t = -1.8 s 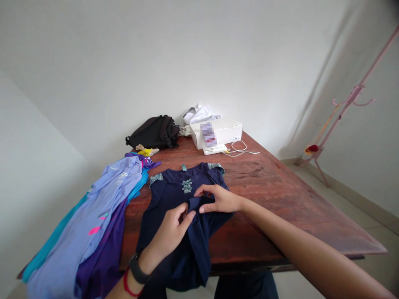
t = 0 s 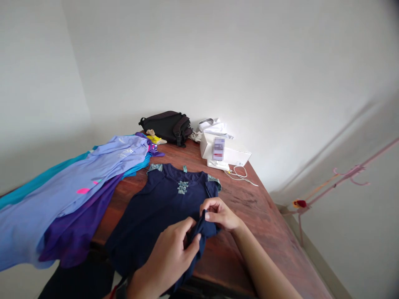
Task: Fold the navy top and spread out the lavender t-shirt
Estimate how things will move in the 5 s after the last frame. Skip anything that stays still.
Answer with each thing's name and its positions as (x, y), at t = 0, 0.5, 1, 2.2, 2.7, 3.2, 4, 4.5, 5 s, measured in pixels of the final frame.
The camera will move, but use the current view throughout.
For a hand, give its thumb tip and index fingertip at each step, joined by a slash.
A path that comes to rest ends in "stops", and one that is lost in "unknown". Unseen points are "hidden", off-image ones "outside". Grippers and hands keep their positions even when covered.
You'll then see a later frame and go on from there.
navy sleeveless top: (168, 216) (167, 211) (164, 210) (169, 224) (166, 233) (160, 240) (152, 274) outside (170, 260)
left hand: (196, 235)/(197, 238) (182, 232)/(189, 221) (194, 214)/(196, 201) unknown
right hand: (203, 220)/(203, 217) (205, 205)/(206, 206) (196, 206)/(198, 207) (223, 215)/(222, 214) (225, 237)/(224, 233) (248, 248)/(248, 250) outside unknown

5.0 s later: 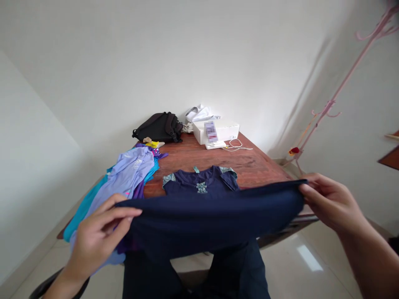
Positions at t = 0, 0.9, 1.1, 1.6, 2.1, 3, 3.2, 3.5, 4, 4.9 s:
navy sleeveless top: (206, 212) (205, 200) (205, 203) (206, 199) (206, 199) (203, 196) stops
left hand: (128, 218)/(135, 216) (166, 171)/(170, 168) (166, 171)/(170, 168) (196, 187)/(197, 174) (192, 181)/(194, 171) (188, 178)/(188, 169) (188, 178)/(187, 169) unknown
right hand: (297, 186)/(295, 187) (231, 164)/(234, 167) (233, 163)/(236, 159) (213, 182)/(208, 171) (212, 179)/(208, 169) (211, 172)/(208, 165) (214, 170)/(210, 163) (215, 169)/(211, 163) (215, 164)/(211, 164) (211, 172)/(217, 177)

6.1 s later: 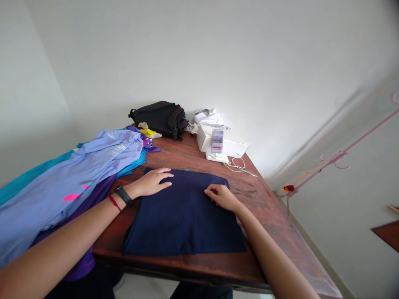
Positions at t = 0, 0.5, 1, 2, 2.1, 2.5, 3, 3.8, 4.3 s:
left hand: (173, 183)/(175, 177) (172, 184)/(175, 177) (172, 184)/(174, 177) (172, 184)/(174, 177) (172, 184)/(174, 177) (171, 184)/(174, 177) (171, 184)/(174, 177) (160, 174)/(157, 168) (163, 184)/(166, 173)
right hand: (205, 191)/(209, 198) (205, 191)/(210, 198) (205, 191)/(208, 198) (205, 191)/(209, 198) (205, 191)/(209, 198) (210, 185)/(211, 193) (202, 200)/(208, 189) (197, 190)/(197, 177) (200, 186)/(197, 178)

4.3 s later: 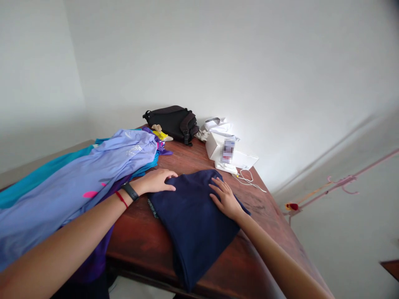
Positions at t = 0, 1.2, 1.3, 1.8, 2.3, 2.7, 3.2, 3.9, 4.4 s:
navy sleeveless top: (195, 218) (200, 209) (204, 210) (213, 218) (223, 253) (230, 270) (216, 235) (213, 241) (213, 239)
left hand: (176, 188)/(178, 177) (177, 189)/(183, 171) (190, 199)/(195, 181) (175, 245)/(204, 227) (144, 255)/(175, 256) (186, 260)/(186, 251) (204, 193)/(195, 196) (218, 226)/(227, 215) (215, 219)/(219, 206)
right hand: (211, 195)/(209, 186) (230, 258)/(221, 250) (230, 258)/(221, 252) (245, 288)/(233, 277) outside outside/(291, 298) (254, 233)/(252, 229) (221, 230)/(221, 207) (220, 230)/(223, 206)

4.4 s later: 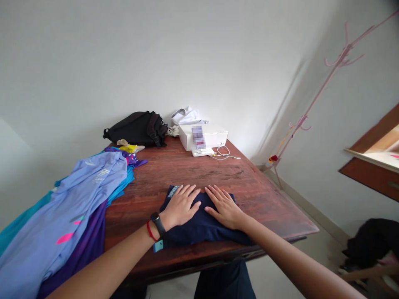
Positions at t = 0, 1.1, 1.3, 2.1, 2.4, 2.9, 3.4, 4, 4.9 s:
navy sleeveless top: (203, 219) (189, 217) (181, 202) (164, 181) (165, 179) (171, 178) (173, 173) (172, 163) (169, 164)
left hand: (199, 203)/(201, 190) (179, 185)/(178, 181) (178, 180)/(178, 176) (186, 201)/(185, 181) (188, 205)/(187, 185) (185, 194)/(182, 179) unknown
right hand: (206, 209)/(205, 189) (187, 198)/(193, 194) (179, 183)/(180, 183) (188, 180)/(187, 172) (190, 184)/(189, 175) (191, 181)/(191, 174) (192, 182)/(192, 175) (191, 188)/(191, 178) (191, 188)/(191, 177)

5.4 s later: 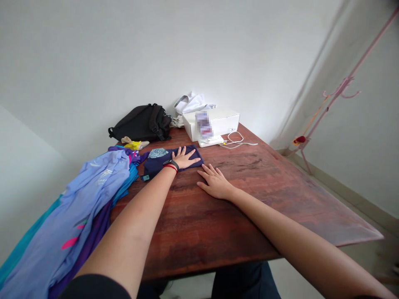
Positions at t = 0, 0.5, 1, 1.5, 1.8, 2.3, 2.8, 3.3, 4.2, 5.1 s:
right hand: (198, 184)/(198, 172) (198, 184)/(197, 173) (198, 184)/(197, 173) (198, 185)/(197, 173) (198, 184)/(197, 173) (198, 185)/(197, 173) (198, 186)/(196, 173) (199, 186)/(197, 174) (199, 186)/(196, 174) (194, 188)/(187, 178)

